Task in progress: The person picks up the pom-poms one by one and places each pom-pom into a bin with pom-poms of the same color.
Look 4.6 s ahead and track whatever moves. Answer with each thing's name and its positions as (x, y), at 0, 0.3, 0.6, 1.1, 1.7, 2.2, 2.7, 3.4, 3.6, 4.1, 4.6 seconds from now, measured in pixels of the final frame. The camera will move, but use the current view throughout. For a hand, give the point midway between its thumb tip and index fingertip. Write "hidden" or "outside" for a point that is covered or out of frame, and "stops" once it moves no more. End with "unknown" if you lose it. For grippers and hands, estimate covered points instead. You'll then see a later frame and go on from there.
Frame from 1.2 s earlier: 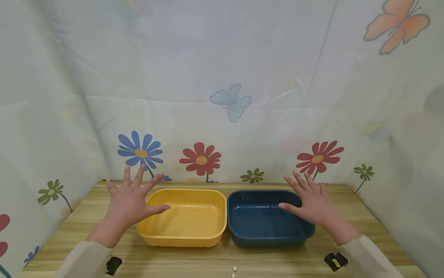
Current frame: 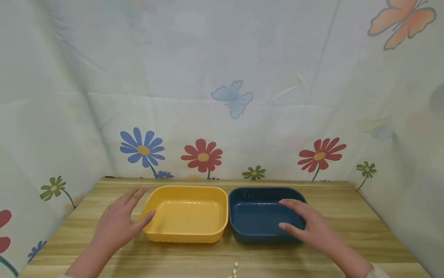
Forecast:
white pom-pom: (236, 264) (236, 264) (236, 264) (236, 264) (236, 264) (236, 264) (237, 264) (240, 261) (241, 259) (246, 246) (253, 222)
left hand: (150, 199) (142, 198) (138, 203) (137, 208) (138, 208) stops
right hand: (272, 212) (268, 222) (260, 235) (248, 251) (238, 262) (233, 262) (232, 263) (234, 260) (236, 257) (241, 245) (248, 221)

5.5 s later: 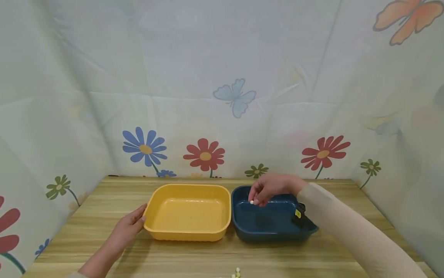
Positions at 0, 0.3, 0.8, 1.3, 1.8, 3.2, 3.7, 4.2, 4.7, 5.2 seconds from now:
white pom-pom: (252, 202) (251, 204) (248, 207) (248, 213) stops
right hand: (248, 201) (246, 203) (245, 207) (244, 211) (245, 213) (245, 212) (245, 205) (248, 210) (246, 233) (241, 254)

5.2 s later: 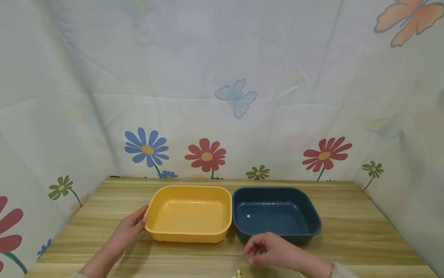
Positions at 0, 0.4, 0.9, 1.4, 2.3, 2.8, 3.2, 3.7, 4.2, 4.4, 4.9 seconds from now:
white pom-pom: (239, 271) (239, 271) (239, 271) (238, 271) (239, 267) (241, 255) (247, 228) (255, 200) (258, 198) (258, 202) (259, 207)
right hand: (242, 255) (239, 269) (237, 272) (236, 270) (234, 267) (237, 253) (242, 226) (251, 202) (254, 199) (254, 202) (255, 207)

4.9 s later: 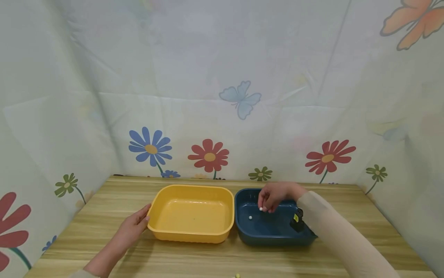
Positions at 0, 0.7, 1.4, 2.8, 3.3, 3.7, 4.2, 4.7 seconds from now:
right hand: (257, 208) (257, 214) (257, 215) (252, 198) (248, 216) (241, 245) (237, 268) (236, 271)

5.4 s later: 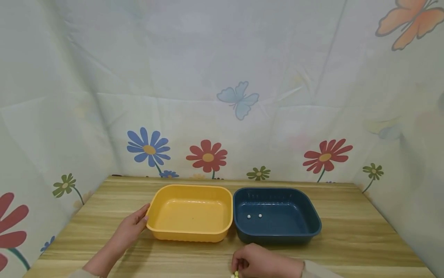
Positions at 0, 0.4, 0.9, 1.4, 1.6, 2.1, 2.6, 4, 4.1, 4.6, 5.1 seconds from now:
yellow pom-pom: (237, 273) (235, 270) (233, 251) (225, 212) (220, 201) (202, 190) (192, 190) (184, 212) stops
right hand: (233, 270) (232, 268) (230, 250) (222, 212) (217, 201) (198, 189) (188, 190) (183, 211) (184, 211) (182, 206) (186, 199)

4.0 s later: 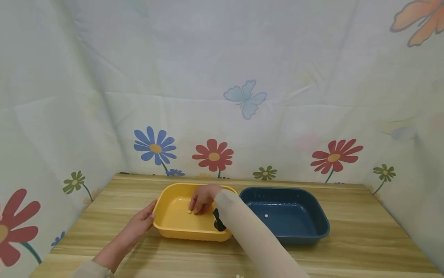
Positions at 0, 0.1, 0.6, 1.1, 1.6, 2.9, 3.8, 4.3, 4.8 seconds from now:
right hand: (189, 210) (189, 210) (188, 205) (192, 199) (216, 221) (237, 272) (237, 273) (239, 272) (240, 268)

